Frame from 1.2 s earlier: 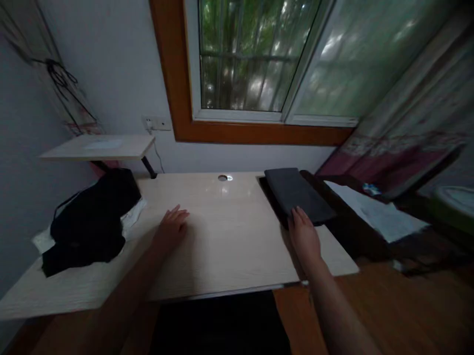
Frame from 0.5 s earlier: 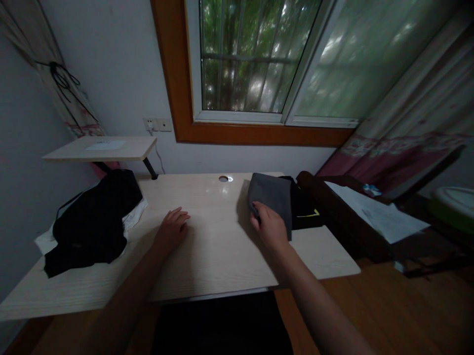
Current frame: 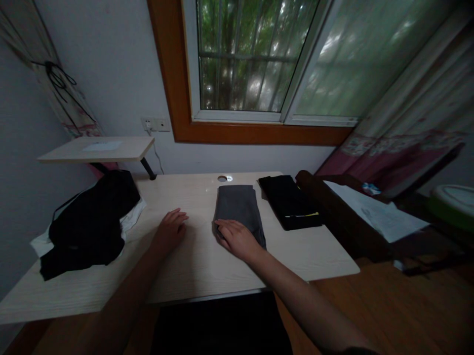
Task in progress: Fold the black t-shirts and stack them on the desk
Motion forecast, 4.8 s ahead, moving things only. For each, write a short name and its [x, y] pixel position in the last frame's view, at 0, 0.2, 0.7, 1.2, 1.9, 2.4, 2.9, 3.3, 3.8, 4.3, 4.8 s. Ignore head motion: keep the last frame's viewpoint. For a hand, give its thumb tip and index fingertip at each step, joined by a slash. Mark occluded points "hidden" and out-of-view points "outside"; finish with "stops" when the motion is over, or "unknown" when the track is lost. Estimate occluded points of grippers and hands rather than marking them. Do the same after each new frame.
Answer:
gray t-shirt: [238, 213] [226, 217] [225, 224] [225, 224] [210, 219] [208, 229] [203, 229] [217, 220] stops
left hand: [183, 225]/[189, 219] [182, 224]/[189, 217] [183, 226]/[192, 217] [183, 226]/[191, 217] [177, 218]/[182, 216] [183, 220]/[170, 202] [162, 212]/[147, 203] [143, 211]/[128, 206] [141, 212]/[131, 207] stops
right hand: [221, 238]/[215, 231] [207, 253]/[202, 245] [239, 216]/[236, 206] [237, 217]/[235, 205] [188, 242]/[178, 234] [229, 215]/[229, 205] [243, 207]/[240, 199] [300, 182]/[299, 175] [255, 201]/[249, 198] [229, 195]/[225, 191] [233, 197]/[231, 195]

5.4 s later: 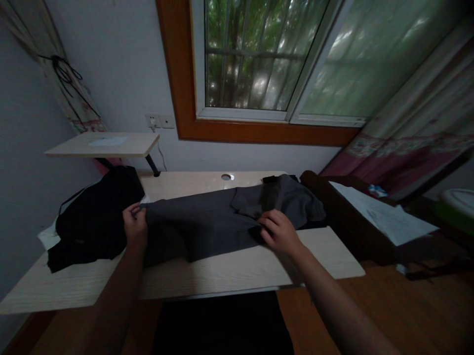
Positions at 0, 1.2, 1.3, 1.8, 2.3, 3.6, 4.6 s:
gray t-shirt: [224, 222] [224, 221] [224, 221] [227, 216] [228, 214] [228, 216] [234, 224]
left hand: [145, 209]/[138, 205] [173, 218]/[173, 219] [173, 218]/[173, 219] [228, 236]/[230, 230] [252, 245]/[243, 245] [244, 242]/[236, 244] [233, 215]/[244, 207]
right hand: [263, 227]/[256, 222] [272, 228]/[267, 227] [270, 229]/[264, 227] [266, 230]/[262, 227] [267, 230]/[261, 227] [263, 228]/[258, 224] [267, 223]/[265, 223]

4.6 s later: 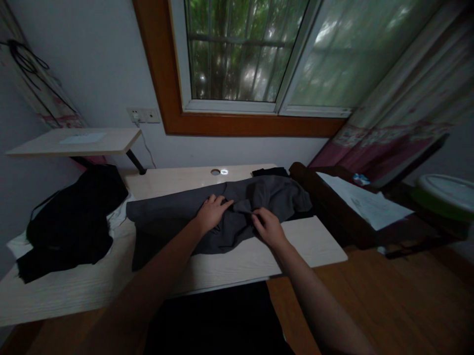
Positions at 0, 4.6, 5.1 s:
gray t-shirt: [222, 219] [136, 213] hidden
left hand: [222, 210]/[232, 202] [145, 217]/[123, 197] unknown
right hand: [255, 216]/[253, 216] [221, 211]/[216, 207] [220, 214]/[214, 212]

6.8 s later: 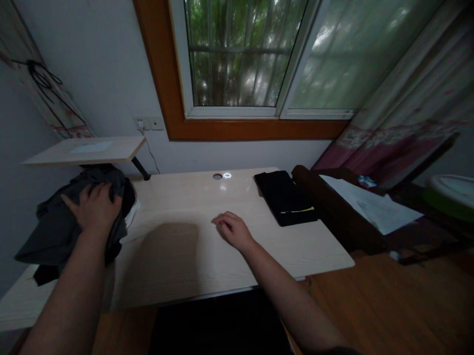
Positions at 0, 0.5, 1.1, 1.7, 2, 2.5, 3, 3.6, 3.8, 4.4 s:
black t-shirt with yellow and white print: [284, 195] [284, 195] [284, 195] [284, 195] [284, 195] [273, 192] [206, 226] [206, 226] [207, 225] [199, 231]
left hand: [120, 195]/[111, 185] [177, 210]/[179, 200] [182, 215]/[185, 206] stops
right hand: [223, 224]/[214, 223] [241, 209]/[235, 207] [271, 200]/[277, 188] [272, 201]/[277, 192] [276, 200]/[275, 194] [270, 194]/[268, 189] [229, 206]/[229, 208] [218, 231]/[217, 226] [215, 253]/[212, 240] [224, 215]/[222, 214]

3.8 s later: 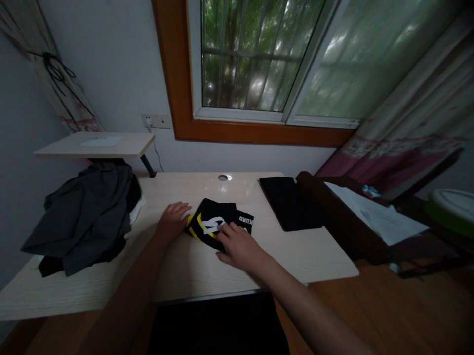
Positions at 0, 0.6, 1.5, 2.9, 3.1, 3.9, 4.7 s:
black t-shirt with yellow and white print: [217, 225] [218, 230] [226, 222] [215, 216] [214, 216] [214, 216] [224, 213]
left hand: [187, 215]/[192, 208] [187, 215]/[192, 209] [196, 227]/[202, 217] [175, 210]/[178, 205] [173, 209]/[176, 205] [175, 211]/[179, 211] [186, 215]/[186, 209]
right hand: [220, 254]/[217, 240] [232, 217]/[230, 215] [215, 255]/[212, 234] [207, 247]/[206, 235] [206, 256]/[203, 239] [207, 260]/[203, 243] [281, 209]/[280, 210]

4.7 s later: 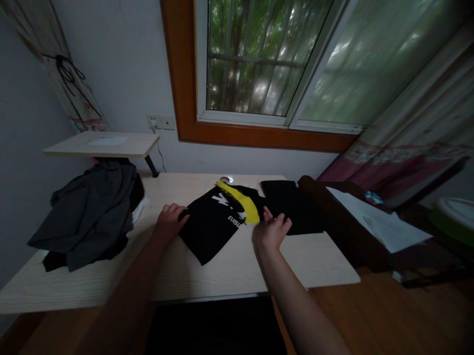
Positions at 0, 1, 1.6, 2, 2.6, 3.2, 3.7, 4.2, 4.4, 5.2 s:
black t-shirt with yellow and white print: [225, 214] [215, 217] [215, 218] [218, 217] [220, 220] [214, 219] [209, 225] [209, 231] [209, 235] [211, 235]
left hand: [187, 215]/[188, 210] [153, 204]/[156, 202] [177, 215]/[181, 212] [214, 247]/[211, 251] [193, 215]/[201, 211] [168, 206]/[169, 205] [173, 208]/[174, 211] [190, 232]/[195, 236] [192, 236]/[196, 241] [193, 212]/[195, 211]
right hand: [282, 212]/[282, 214] [278, 214]/[287, 210] [258, 217]/[252, 217] [227, 227]/[220, 214] [231, 231]/[226, 229] [244, 225]/[241, 226] [244, 223]/[232, 223] [225, 227]/[221, 214] [222, 231]/[216, 217] [260, 211]/[254, 202]

